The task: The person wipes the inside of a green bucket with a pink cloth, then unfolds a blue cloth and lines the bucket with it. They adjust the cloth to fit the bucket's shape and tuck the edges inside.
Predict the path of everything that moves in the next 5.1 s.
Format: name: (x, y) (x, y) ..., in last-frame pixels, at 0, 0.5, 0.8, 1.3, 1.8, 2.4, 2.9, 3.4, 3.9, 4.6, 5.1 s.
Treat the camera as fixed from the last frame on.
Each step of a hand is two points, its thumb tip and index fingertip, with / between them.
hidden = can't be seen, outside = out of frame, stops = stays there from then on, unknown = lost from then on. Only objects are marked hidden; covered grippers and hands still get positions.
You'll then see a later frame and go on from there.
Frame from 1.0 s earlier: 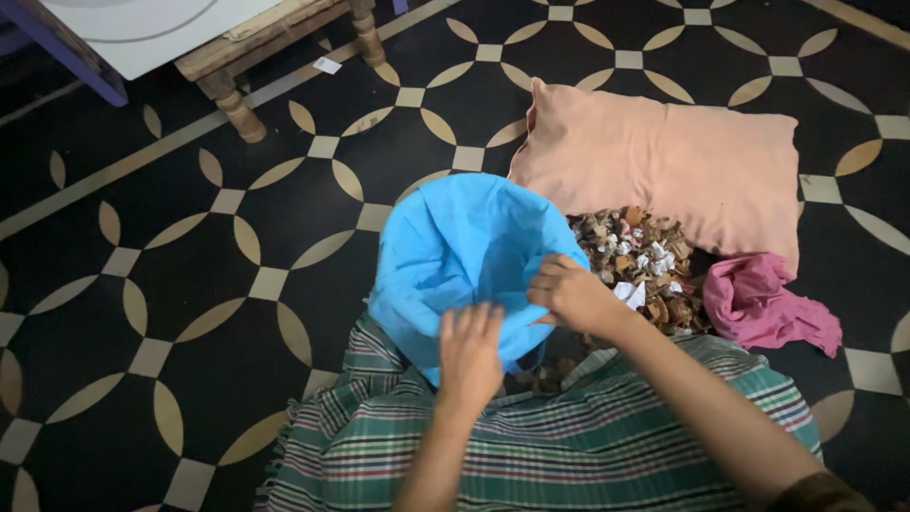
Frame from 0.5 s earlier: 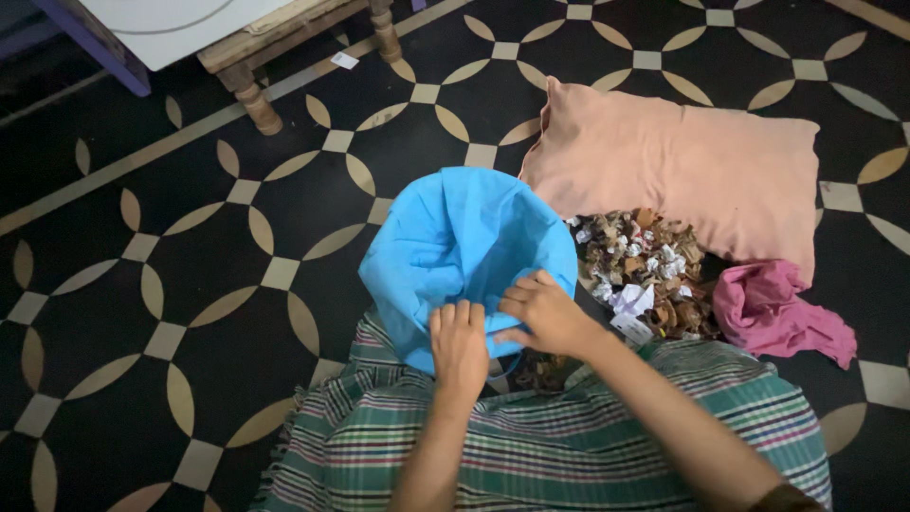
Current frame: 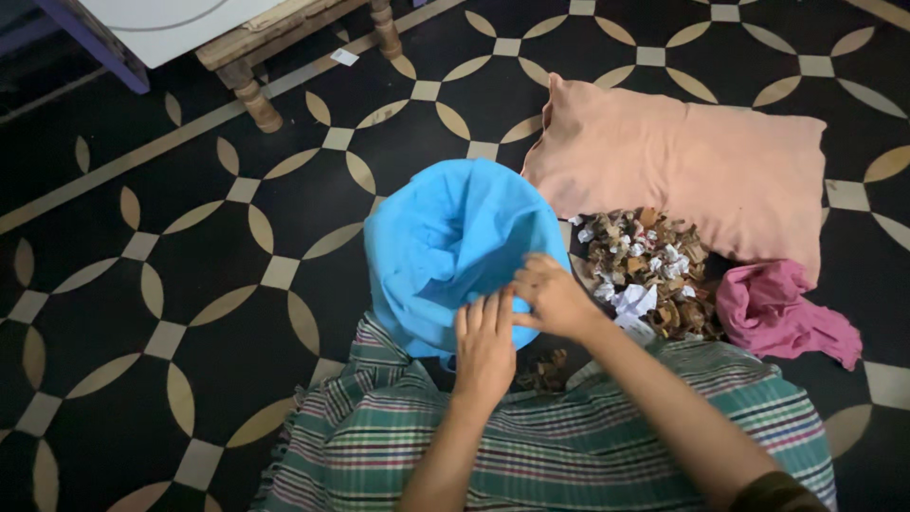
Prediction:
stringy brown scrap: hidden hidden hidden hidden (549, 330) (522, 324) (449, 277) (471, 265) (487, 287) stops
crumpled tan scrap: hidden hidden hidden hidden (568, 319) (567, 310) (541, 269) (539, 285) (520, 313) (467, 280) (466, 230)
crumpled brown scrap: hidden hidden hidden hidden hidden hidden hidden hidden hidden (562, 308) (536, 314)
left hand: (508, 332)/(506, 288) (486, 316)/(488, 307) (478, 320)/(485, 302) (502, 331)/(508, 302) (557, 343)/(557, 319) (512, 316)/(517, 306) (452, 286)/(443, 270) (461, 290)/(433, 261) (528, 323)/(520, 298) (471, 299)/(454, 271) (533, 332)/(532, 295)
right hand: (509, 322)/(515, 288) (533, 302)/(542, 274) (561, 363)/(562, 347) (561, 368)/(561, 359) (578, 329)/(559, 321) (581, 306)/(566, 308) (555, 265)/(544, 269) (552, 282)/(543, 285) (539, 306)/(529, 306) (572, 283)/(546, 294) (567, 301)/(525, 281)

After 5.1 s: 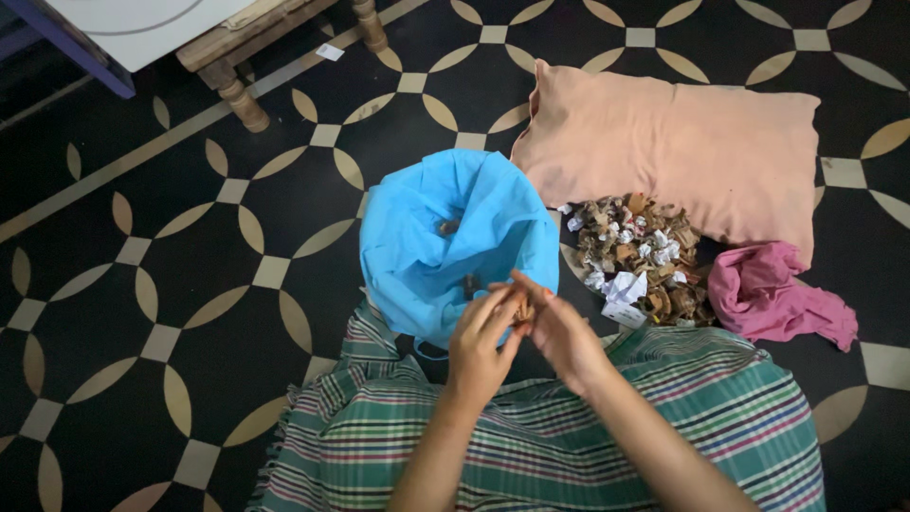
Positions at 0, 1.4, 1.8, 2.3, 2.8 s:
crumpled brown scrap: (522, 307) (433, 279) stops
reddish-brown scrap: hidden hidden (555, 263) (469, 291) (463, 278)
left hand: (520, 325)/(516, 288) (501, 319)/(489, 291) (511, 319)/(499, 284) (464, 302)/(467, 279) (475, 308)/(475, 288)
right hand: (552, 293)/(512, 274) (589, 345)/(584, 324) (590, 276)/(566, 268) (571, 282)/(553, 280) (586, 325)/(581, 317)

